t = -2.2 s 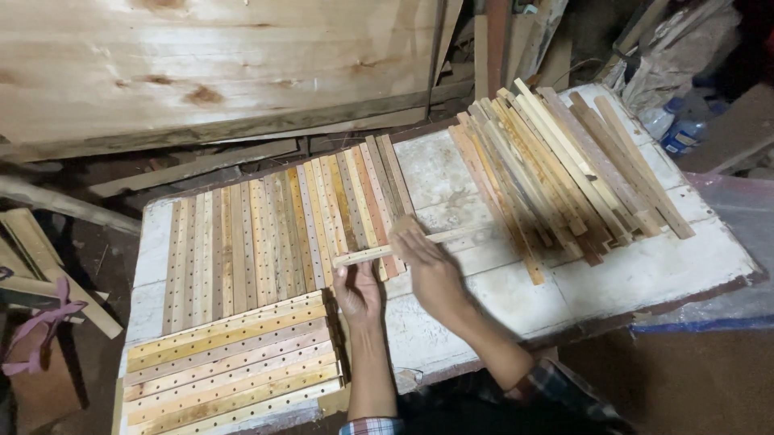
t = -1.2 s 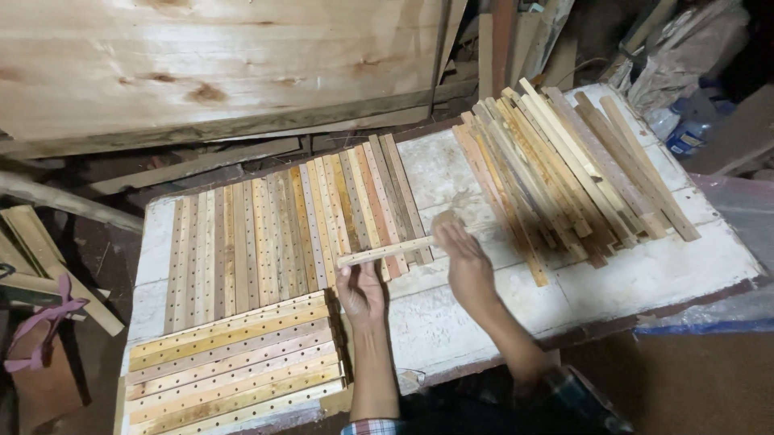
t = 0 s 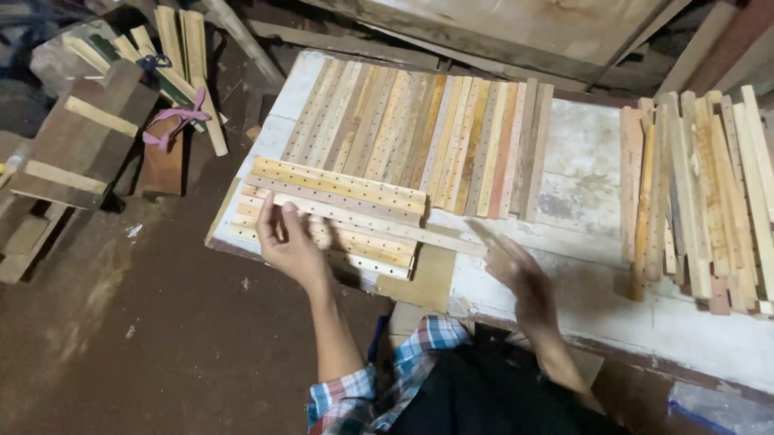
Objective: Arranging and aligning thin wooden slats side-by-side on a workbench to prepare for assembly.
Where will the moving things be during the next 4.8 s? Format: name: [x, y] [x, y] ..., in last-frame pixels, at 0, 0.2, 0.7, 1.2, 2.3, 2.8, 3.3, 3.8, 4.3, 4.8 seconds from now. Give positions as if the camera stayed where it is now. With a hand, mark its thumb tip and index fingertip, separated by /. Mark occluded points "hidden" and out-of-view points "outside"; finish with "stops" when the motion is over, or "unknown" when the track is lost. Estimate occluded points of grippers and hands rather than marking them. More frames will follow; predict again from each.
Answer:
pale drilled wooden slat: [375, 222] [333, 237] [328, 230] stops
brown drilled wooden slat: [658, 199] [658, 199] [658, 199] [658, 199] [641, 185] [553, 205] [561, 190] [544, 189] [536, 192] [543, 188]
round brown sanding disc: [493, 245] [439, 257] [419, 254] [513, 256] [605, 255] [570, 207] [544, 189] [600, 210] [543, 182] [480, 168]
left hand: [290, 205]/[271, 195] [225, 229]/[232, 218] [231, 213]/[235, 208] [370, 206]/[358, 191] [585, 250]/[579, 235] [472, 208]/[482, 225] [465, 174]/[479, 175] [449, 176]/[460, 163] stops
right hand: [508, 242]/[497, 216] [465, 270]/[456, 245] [438, 263]/[425, 239] [528, 268]/[520, 246] [620, 274]/[620, 255] [572, 236]/[569, 210] [536, 211]/[534, 184] [584, 237]/[591, 204] [538, 213]/[527, 182] [468, 200]/[459, 179]

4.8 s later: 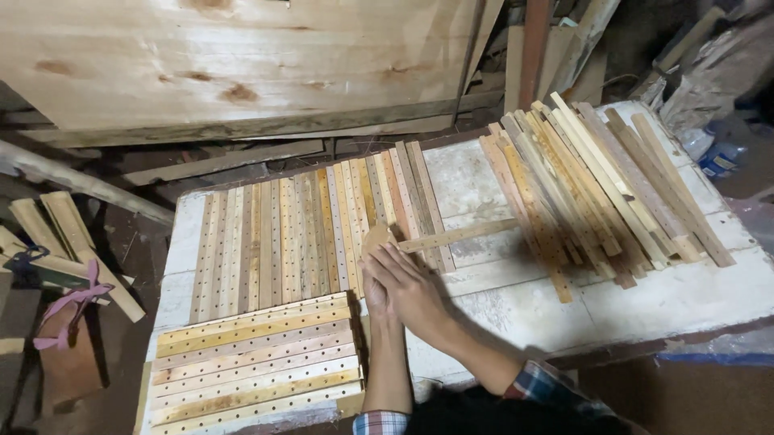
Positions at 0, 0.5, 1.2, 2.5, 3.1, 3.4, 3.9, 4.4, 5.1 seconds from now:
round brown sanding disc: [380, 245] [423, 233] [393, 245] [387, 240] [397, 240] [460, 229] [382, 246] [422, 234] [437, 238]
right hand: [383, 279]/[366, 264] [431, 261]/[404, 240] [393, 282]/[378, 264] [392, 273]/[374, 258] [406, 274]/[386, 257] [470, 261]/[451, 235] [392, 277]/[372, 261] [430, 266]/[407, 243] [445, 269]/[425, 255]

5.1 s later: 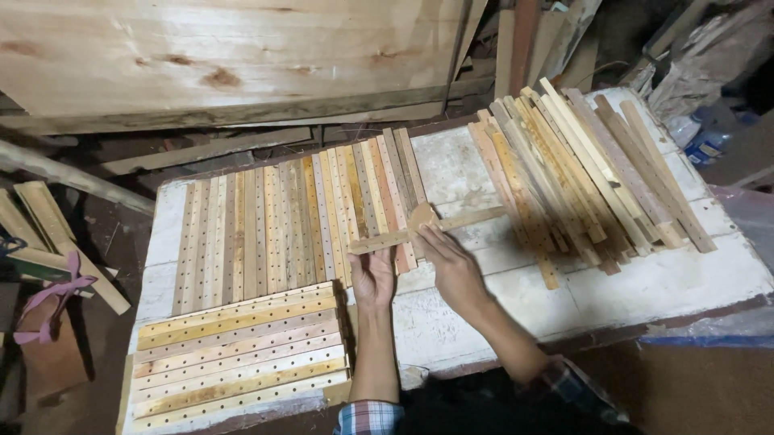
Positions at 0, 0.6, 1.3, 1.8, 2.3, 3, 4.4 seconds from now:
round brown sanding disc: [424, 224] [461, 213] [487, 208] [451, 215] [464, 214] [490, 213] [490, 208]
right hand: [433, 255]/[412, 241] [471, 242]/[452, 221] [496, 232]/[483, 204] [461, 245]/[439, 222] [466, 244]/[452, 225] [495, 236]/[484, 214] [495, 231]/[485, 209]

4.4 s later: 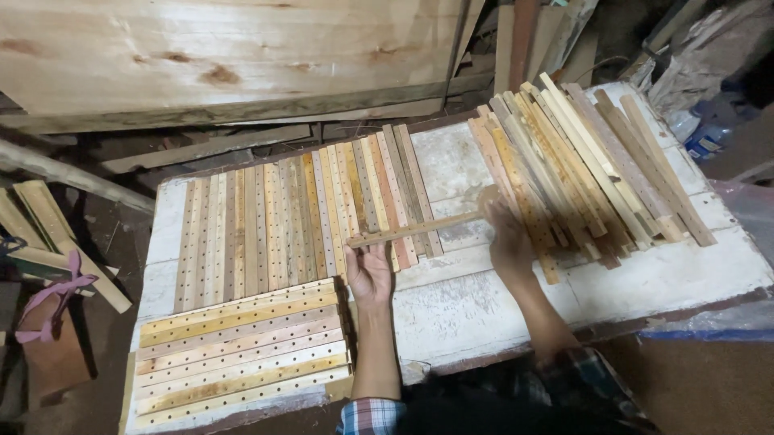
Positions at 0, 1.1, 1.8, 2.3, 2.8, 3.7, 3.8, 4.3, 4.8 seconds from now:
round brown sanding disc: [492, 205] [420, 220] [424, 220] [363, 232] [445, 218] [373, 230] [411, 221] [488, 210] [434, 221]
right hand: [497, 229]/[488, 207] [431, 250]/[411, 233] [438, 246]/[417, 228] [372, 261]/[352, 244] [451, 237]/[434, 220] [388, 260]/[367, 248] [423, 250]/[403, 234] [498, 238]/[482, 215] [445, 252]/[424, 235]

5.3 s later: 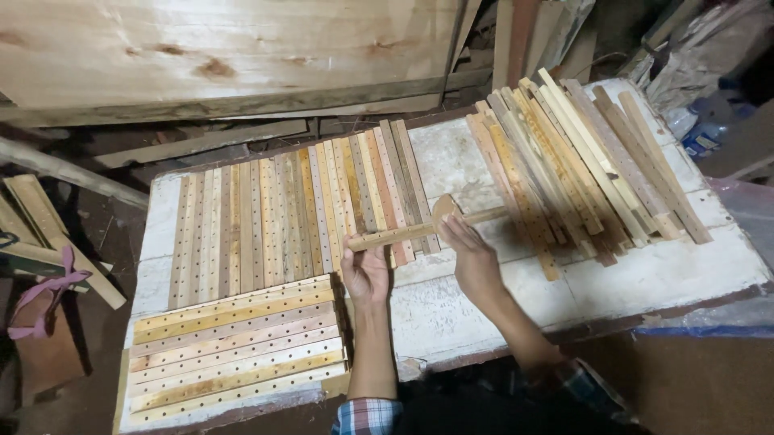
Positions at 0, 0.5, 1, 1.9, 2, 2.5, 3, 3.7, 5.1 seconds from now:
round brown sanding disc: [446, 215] [457, 214] [485, 208] [443, 216] [386, 225] [474, 213] [462, 212] [473, 208] [428, 219]
right hand: [458, 247]/[439, 230] [465, 249]/[451, 226] [493, 235]/[479, 211] [447, 244]/[434, 225] [396, 256]/[374, 241] [472, 232]/[466, 216] [471, 242]/[457, 220] [477, 233]/[465, 212] [438, 246]/[418, 227]

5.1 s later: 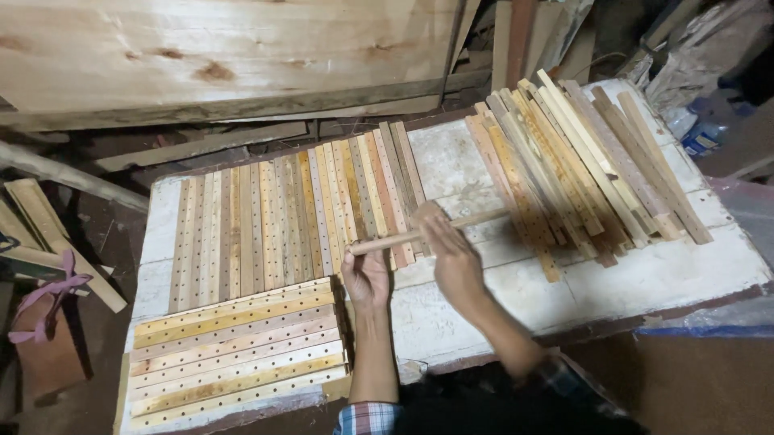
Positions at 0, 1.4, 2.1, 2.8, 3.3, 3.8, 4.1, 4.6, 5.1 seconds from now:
brown drilled wooden slat: [427, 231] [427, 231] [427, 231] [426, 233] [428, 231] [404, 259] [331, 320] [259, 373] [258, 368]
round brown sanding disc: [429, 221] [491, 206] [375, 233] [401, 233] [507, 213] [505, 227] [445, 263] [360, 339] [343, 339]
left hand: [350, 250]/[350, 244] [351, 251]/[350, 245] [351, 254]/[351, 247] [350, 253]/[351, 246] [347, 248]/[352, 247] [310, 280]/[317, 283] [218, 361]/[219, 356] [144, 425]/[143, 415] [142, 412]/[138, 402]
right hand: [440, 248]/[420, 229] [501, 231]/[487, 209] [378, 263]/[364, 247] [416, 261]/[394, 245] [521, 213]/[511, 203] [518, 233]/[515, 221] [462, 267]/[460, 264] [375, 333]/[366, 314] [360, 330]/[350, 305]

